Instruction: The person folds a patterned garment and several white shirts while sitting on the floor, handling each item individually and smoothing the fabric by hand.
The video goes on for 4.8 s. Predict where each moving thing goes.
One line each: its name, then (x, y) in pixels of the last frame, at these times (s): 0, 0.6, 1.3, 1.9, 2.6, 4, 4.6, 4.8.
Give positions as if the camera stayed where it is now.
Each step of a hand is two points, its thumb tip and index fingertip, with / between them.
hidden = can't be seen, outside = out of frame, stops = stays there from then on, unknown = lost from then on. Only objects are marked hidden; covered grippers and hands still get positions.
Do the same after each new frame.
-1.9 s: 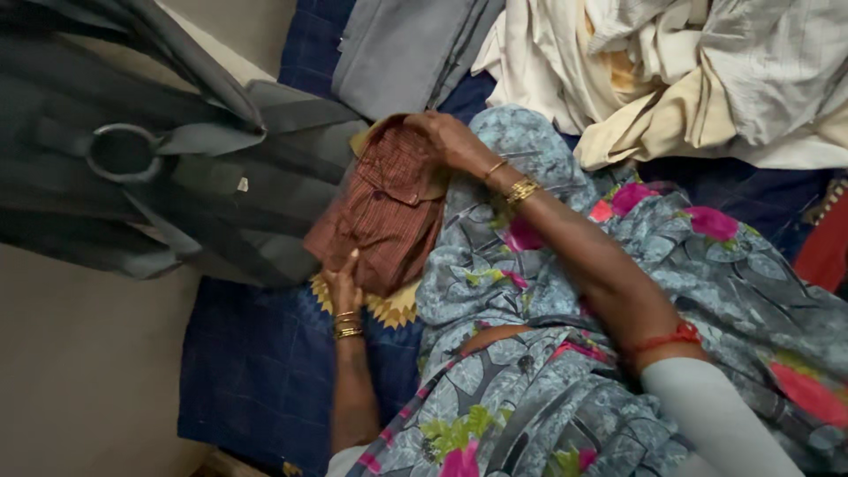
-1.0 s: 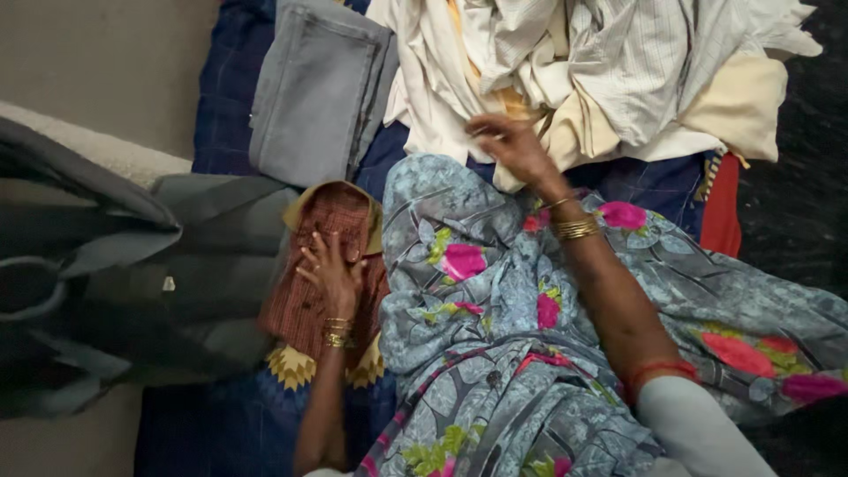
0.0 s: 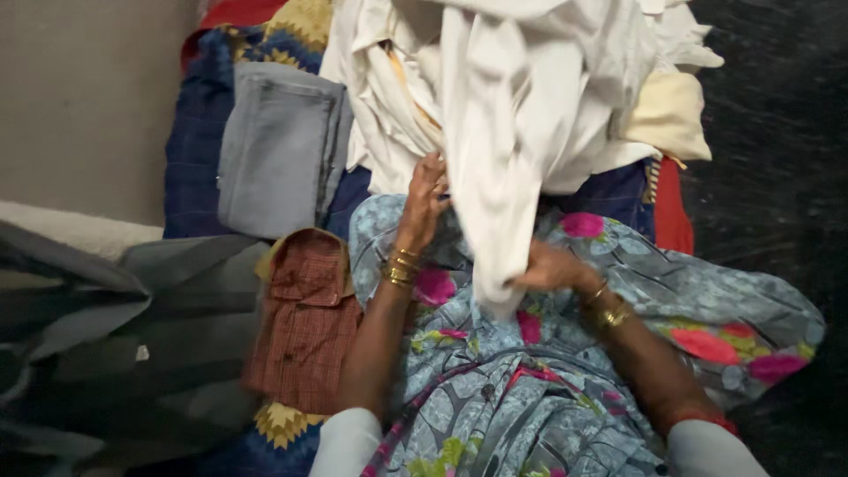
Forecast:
white pinstriped shirt: (523, 133) (542, 148) (568, 179) (595, 205) (578, 252) (537, 256) (605, 232) (599, 249)
plain cream garment: hidden hidden hidden hidden (697, 85) (560, 121) (467, 78) (520, 114)
left hand: (435, 166)/(438, 152) (529, 280)/(547, 239) (479, 193)/(486, 179) (592, 279)/(636, 287) (555, 229)/(572, 215) (486, 208)/(502, 184) (348, 36)/(354, 2) (440, 74)/(404, 25)
right hand: (510, 286)/(493, 269) (546, 196)/(568, 137) (604, 333)/(583, 338) (751, 234)/(732, 215) (576, 282)/(569, 268) (585, 185)/(614, 151) outside (773, 231)/(823, 207)

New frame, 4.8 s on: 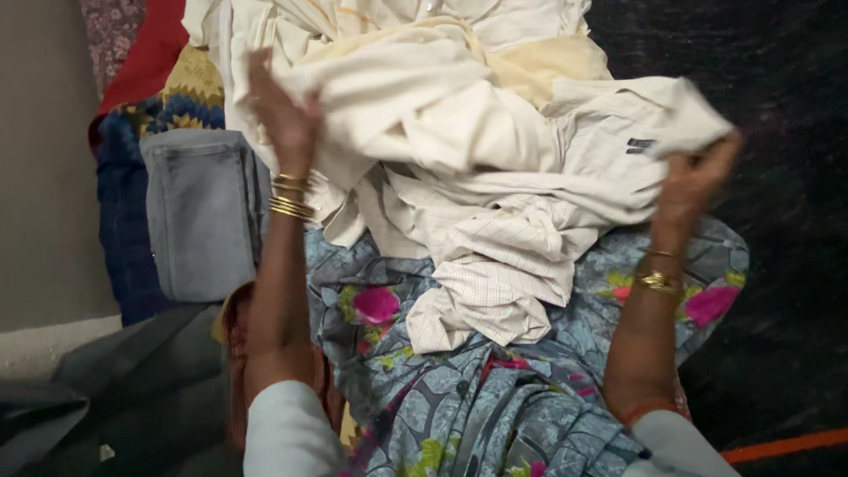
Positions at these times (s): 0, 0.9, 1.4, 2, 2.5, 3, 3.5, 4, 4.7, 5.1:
white pinstriped shirt: (537, 212) (508, 220) (557, 215) (601, 204) (607, 210) (592, 200) (515, 210) (474, 203) stops
plain cream garment: (411, 106) (385, 84) (376, 93) (359, 108) (361, 75) (375, 86) stops
left hand: (324, 87)/(270, 50) (354, 28)/outside unknown
right hand: (674, 154)/(707, 120) (525, 199)/(525, 187) (750, 178)/(745, 155) (747, 181)/(738, 140) (753, 178)/(747, 133) (647, 159)/(652, 111) (628, 110)/(627, 61) (472, 254)/(445, 199) (565, 233)/(548, 221) (568, 133)/(574, 93)

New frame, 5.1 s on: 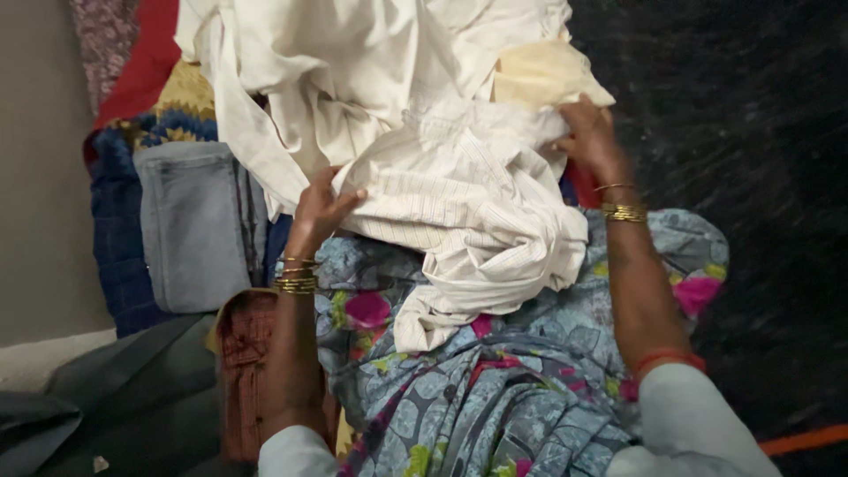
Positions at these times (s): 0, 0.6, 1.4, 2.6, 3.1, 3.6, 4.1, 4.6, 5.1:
white pinstriped shirt: (470, 205) (476, 203) (465, 195) (467, 218) (473, 221) (478, 212) (526, 193) (500, 185) (480, 157)
left hand: (362, 191)/(345, 171) (375, 162)/(361, 143) (359, 119)/(337, 108) (318, 184)/(334, 186) (329, 208)/(352, 208) (374, 186)/(363, 179) (549, 331)/(564, 324) (538, 250)/(551, 237) (545, 151)/(557, 122)
right hand: (557, 141)/(562, 102) (607, 125)/(604, 114) (622, 89)/(623, 93) (573, 125)/(574, 131) (563, 112)/(577, 99) (582, 73)/(599, 72) (560, 50)/(573, 24) (511, 80)/(499, 34) (533, 175)/(575, 118)

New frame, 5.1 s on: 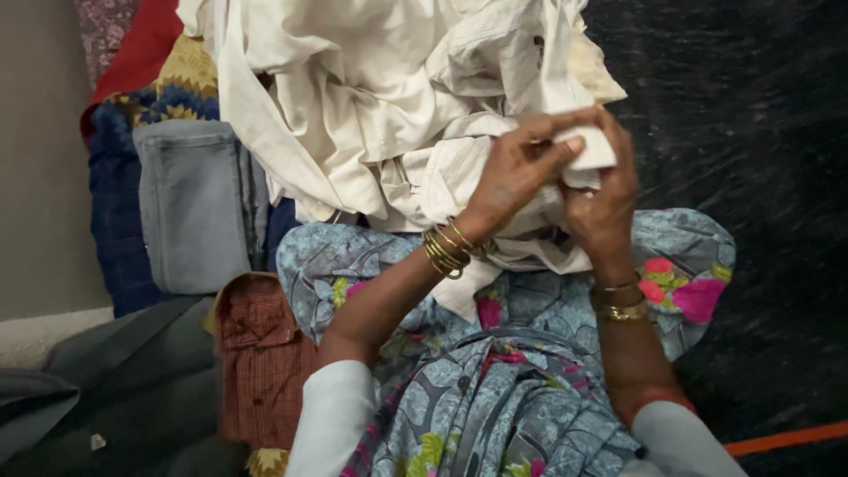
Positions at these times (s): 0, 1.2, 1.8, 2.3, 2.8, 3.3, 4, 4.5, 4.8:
white pinstriped shirt: (504, 146) (569, 151) (508, 150) (504, 170) (492, 183) (500, 176) (507, 158) (499, 160) (501, 166)
left hand: (571, 142)/(585, 113) (358, 44)/outside outside (420, 77)/(371, 9) (536, 99)/(527, 89) (550, 106)/(542, 86) (563, 191)/(564, 178) (570, 176)/(561, 187) (575, 175)/(573, 178)
right hand: (556, 167)/(606, 109) (814, 150)/(820, 147) (728, 44)/(731, 42) (621, 74)/(619, 67) (603, 168)/(594, 145) (617, 155)/(612, 145) (569, 192)/(565, 183) (587, 180)/(577, 170) (593, 182)/(580, 174)

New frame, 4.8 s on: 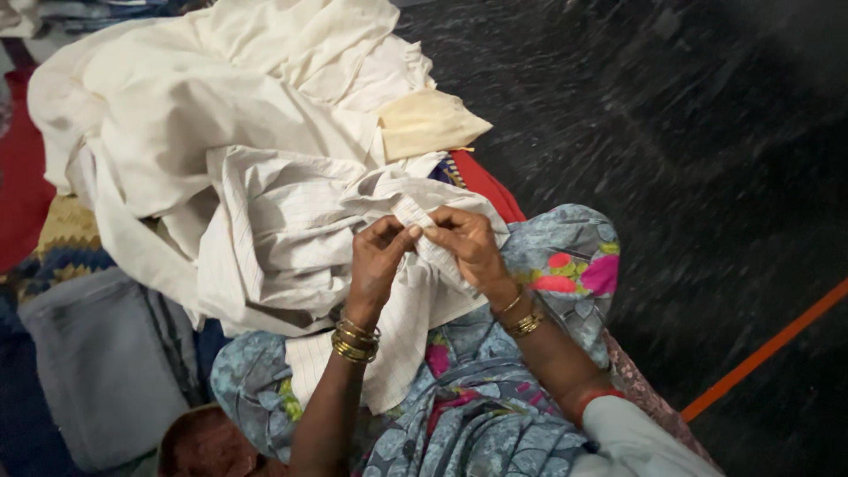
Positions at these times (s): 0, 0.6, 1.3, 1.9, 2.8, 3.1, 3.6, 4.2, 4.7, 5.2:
white pinstriped shirt: (347, 245) (343, 253) (315, 263) (320, 262) (330, 266) (332, 269) (352, 263) (358, 261) (354, 271) (345, 269)
left hand: (415, 230)/(417, 232) (406, 246)/(405, 240) (212, 288)/(189, 285) (226, 269)/(196, 257) (252, 277)/(244, 252) (261, 288)/(247, 255) (354, 294)/(346, 254) (344, 303)/(338, 260) (304, 295)/(294, 248) (219, 315)/(209, 282)
right hand: (433, 231)/(422, 227) (429, 231)/(420, 229) (427, 219)/(422, 217) (422, 224)/(414, 218) (400, 236)/(403, 217) (399, 238)/(394, 238) (357, 271)/(350, 237) (356, 277)/(355, 257) (362, 267)/(358, 261) (454, 199)/(444, 198)

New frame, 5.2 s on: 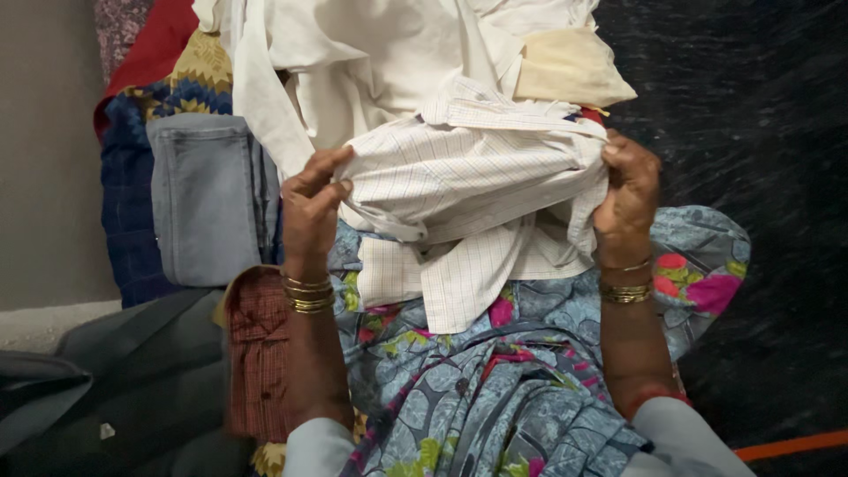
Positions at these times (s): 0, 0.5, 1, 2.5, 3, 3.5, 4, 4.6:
left hand: (345, 187)/(349, 152) (412, 205)/(417, 189) (479, 199)/(479, 188) (510, 217)/(499, 213) (493, 220)/(499, 206) (508, 215)/(511, 197) (506, 214)/(507, 202) (500, 211)/(499, 191)
right hand: (614, 153)/(603, 148) (579, 211)/(575, 215) (526, 248)/(528, 247) (520, 216)/(515, 211) (516, 211)/(521, 209) (525, 202)/(529, 200) (519, 209)/(521, 213) (514, 204)/(522, 198)

